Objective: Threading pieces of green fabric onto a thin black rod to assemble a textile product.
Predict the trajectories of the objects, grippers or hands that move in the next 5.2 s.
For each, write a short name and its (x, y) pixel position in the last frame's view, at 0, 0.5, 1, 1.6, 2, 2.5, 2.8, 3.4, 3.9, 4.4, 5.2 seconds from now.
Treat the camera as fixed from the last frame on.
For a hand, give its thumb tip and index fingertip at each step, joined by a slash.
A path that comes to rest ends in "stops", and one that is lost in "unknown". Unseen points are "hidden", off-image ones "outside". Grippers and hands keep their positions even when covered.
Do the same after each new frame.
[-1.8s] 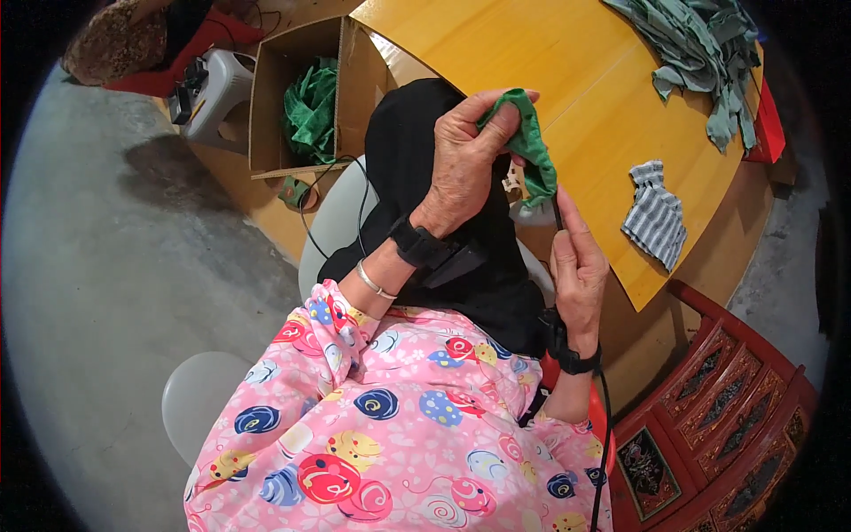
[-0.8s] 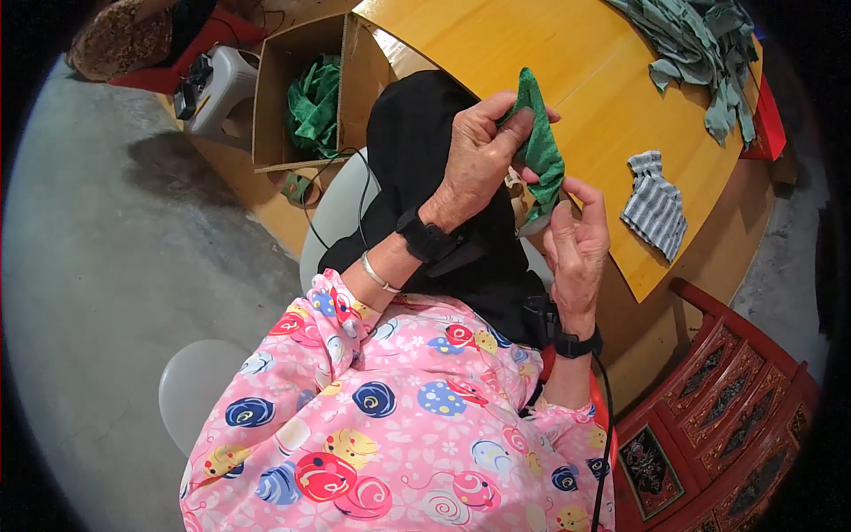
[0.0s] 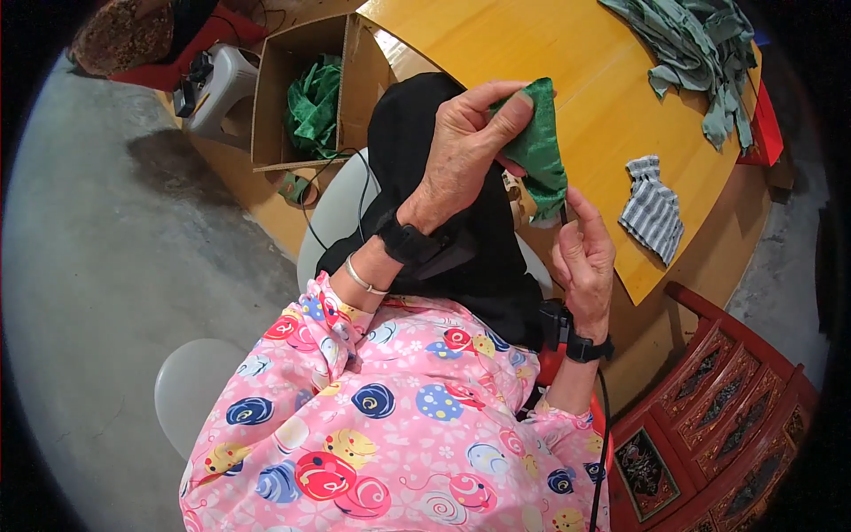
green velvet fabric strip: (543, 153) (545, 160) (543, 151) (504, 81) (566, 177) (544, 162) (541, 157) (549, 157) (545, 165) (549, 160) (530, 153)
thin black rod: (564, 213) (572, 205) (560, 196) (562, 167) (610, 144) (574, 123) (544, 118) (582, 138) (560, 123) (580, 118) (620, 124)
left hand: (522, 101)/(539, 91) (533, 117)/(551, 116) (518, 100)/(533, 101) (492, 75)/(510, 68) (527, 182)/(553, 180) (531, 150)/(538, 154) (535, 151)/(538, 148) (531, 161)/(538, 141) (536, 169)/(541, 148) (539, 182)/(536, 153) (526, 159)/(533, 154)
right hand: (564, 227)/(558, 189) (558, 219)/(560, 184) (563, 206)/(565, 166) (583, 217)/(573, 196) (600, 198)/(573, 187) (550, 176)/(548, 166) (535, 178)/(542, 174) (557, 180)/(572, 165) (557, 181)/(560, 173) (557, 169)/(549, 167) (580, 188)/(568, 169)

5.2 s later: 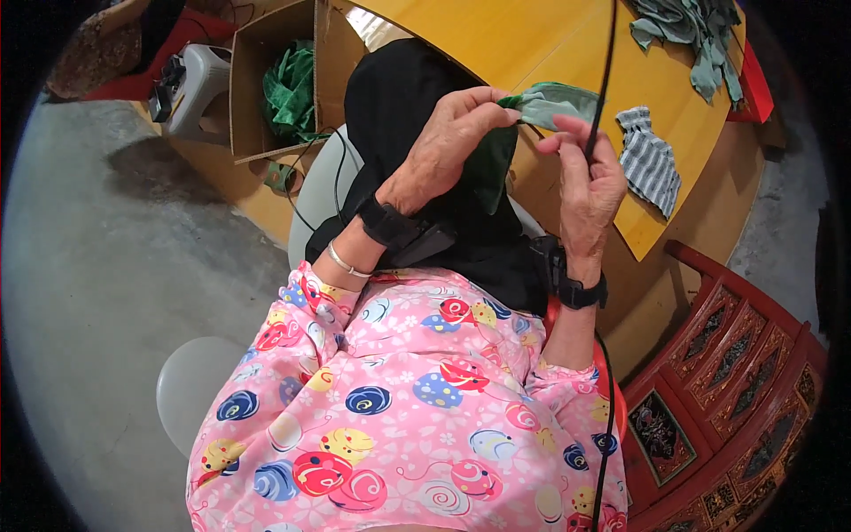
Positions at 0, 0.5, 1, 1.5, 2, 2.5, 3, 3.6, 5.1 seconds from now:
green velvet fabric strip: (516, 109) (527, 118) (503, 87) (516, 82) (530, 79) (522, 74) (554, 130) (544, 142) (528, 144)
thin black rod: (606, 73) (573, 71) (548, 141) (543, 140) (540, 141) (600, 169) (569, 57) (544, 63) (551, 81)
left hand: (512, 115)/(519, 111) (515, 112)/(525, 127) (497, 89)/(503, 86) (503, 99)/(503, 87) (507, 101)/(517, 75) (495, 77)/(508, 64) (524, 121)/(521, 104) (524, 129)/(525, 107) (520, 136)/(524, 115)
right hand: (571, 141)/(556, 122) (552, 119)/(545, 117) (576, 197)/(569, 169) (575, 196)/(569, 171) (555, 192)/(550, 166) (582, 194)/(575, 186) (566, 156)/(556, 122) (536, 143)/(537, 127) (532, 145)/(538, 138)

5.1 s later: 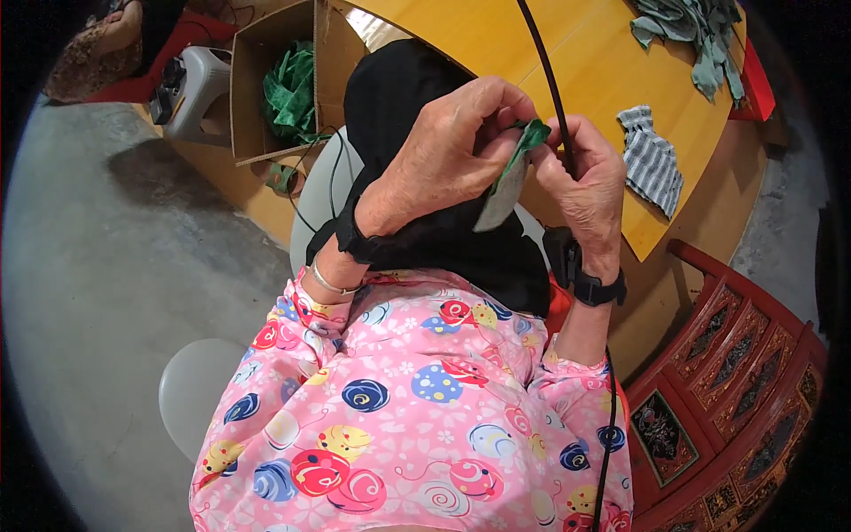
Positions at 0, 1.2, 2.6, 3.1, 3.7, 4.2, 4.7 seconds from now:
green velvet fabric strip: (527, 144) (521, 144) (509, 125) (454, 87) (495, 83) (507, 82) (488, 68)
thin black rod: (549, 80) (557, 84) (567, 77) (531, 120) (525, 159) (524, 153) (581, 119)
left hand: (519, 136)/(523, 114) (519, 143)/(515, 123) (506, 117)/(502, 110) (460, 68)/(482, 79) (475, 95)/(475, 66) (493, 103)/(492, 83) (468, 75)/(461, 62)
right hand: (531, 145)/(537, 137) (540, 146)/(550, 133) (534, 125)/(542, 124) (566, 193)/(557, 159) (540, 210)/(532, 178) (529, 176)/(524, 145) (585, 205)/(584, 169)

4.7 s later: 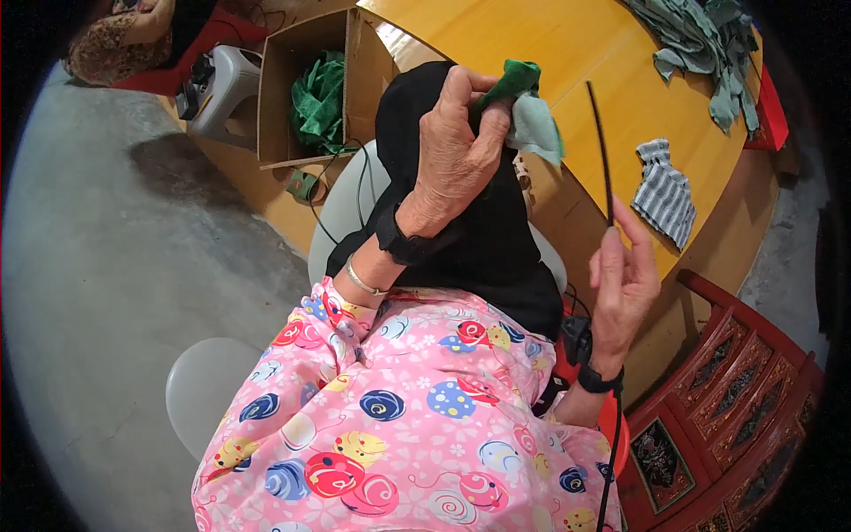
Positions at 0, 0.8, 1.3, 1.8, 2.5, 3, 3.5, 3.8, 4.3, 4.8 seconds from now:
green velvet fabric strip: (521, 98) (539, 112) (526, 93) (517, 97) (536, 100) (531, 95) (530, 102) (548, 104) (546, 139) (529, 147)
thin black rod: (604, 153) (561, 189) (562, 160) (581, 170) (552, 166) (551, 139) (550, 158) (551, 156) (570, 168) (556, 184)
left hand: (502, 103)/(496, 91) (525, 125)/(518, 114) (517, 101)/(508, 92) (507, 99)/(510, 89) (527, 127)/(522, 110) (532, 138)/(524, 119) (524, 132)/(521, 92) (528, 153)/(552, 120) (518, 125)/(520, 105) (510, 96)/(529, 101)
right hand: (602, 235)/(604, 201) (571, 216)/(567, 189) (583, 205)/(580, 178) (594, 242)/(594, 211) (564, 202)/(558, 178) (562, 162)/(560, 131) (560, 190)/(552, 162) (556, 174)/(550, 148) (574, 184)/(572, 145) (565, 205)/(560, 162)

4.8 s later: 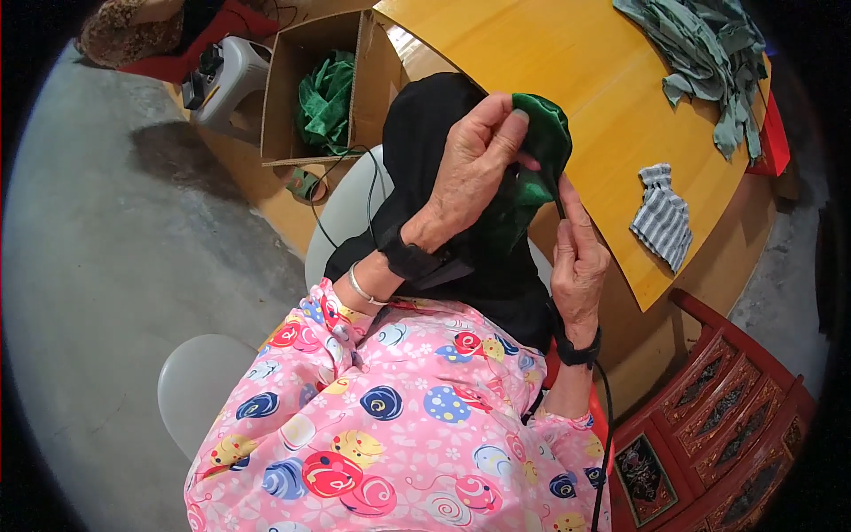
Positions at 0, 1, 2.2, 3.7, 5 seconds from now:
green velvet fabric strip: (536, 166) (544, 178) (549, 169) (567, 178) (564, 185)
left hand: (522, 115)/(539, 121) (525, 129)/(546, 129) (503, 83)/(542, 108) (550, 133)/(563, 122) (546, 126)/(549, 140)
right hand: (566, 225)/(564, 182) (568, 228)/(569, 200) (569, 234)/(573, 192) (578, 246)/(586, 206) (569, 252)/(572, 215)

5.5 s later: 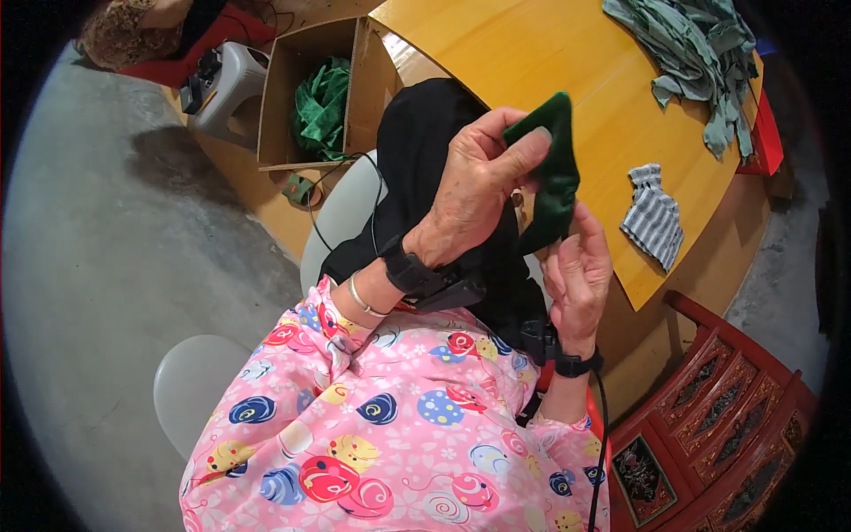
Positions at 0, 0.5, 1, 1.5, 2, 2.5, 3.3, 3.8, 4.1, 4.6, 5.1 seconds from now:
green velvet fabric strip: (553, 173) (549, 174) (545, 171) (547, 180) (535, 154) (533, 133) (506, 125) (412, 113) (321, 80) hidden hidden
thin black rod: hidden (568, 236) (567, 231) (567, 225) (566, 218) (607, 125) (625, 124) (477, 2) outside (597, 46) (666, 85)
left hand: (540, 133)/(545, 137) (544, 145)/(556, 137) (525, 121)/(547, 121) (532, 133)/(546, 120) (523, 107)/(523, 107) (528, 84)/(535, 81) (426, 66)/(435, 72) (344, 111)/(349, 120) (296, 132)/(303, 133) (376, 102)/(389, 104) (530, 123)/(539, 134)
right hand: (567, 241)/(567, 201) (566, 249)/(570, 205) (566, 241)/(575, 197) (554, 252)/(562, 211) (574, 232)/(563, 201) (567, 178)/(575, 151) (600, 181)/(597, 186) (482, 58)/(488, 69) (335, 27)/(347, 20) (590, 94)/(583, 79) (657, 89)/(663, 89)

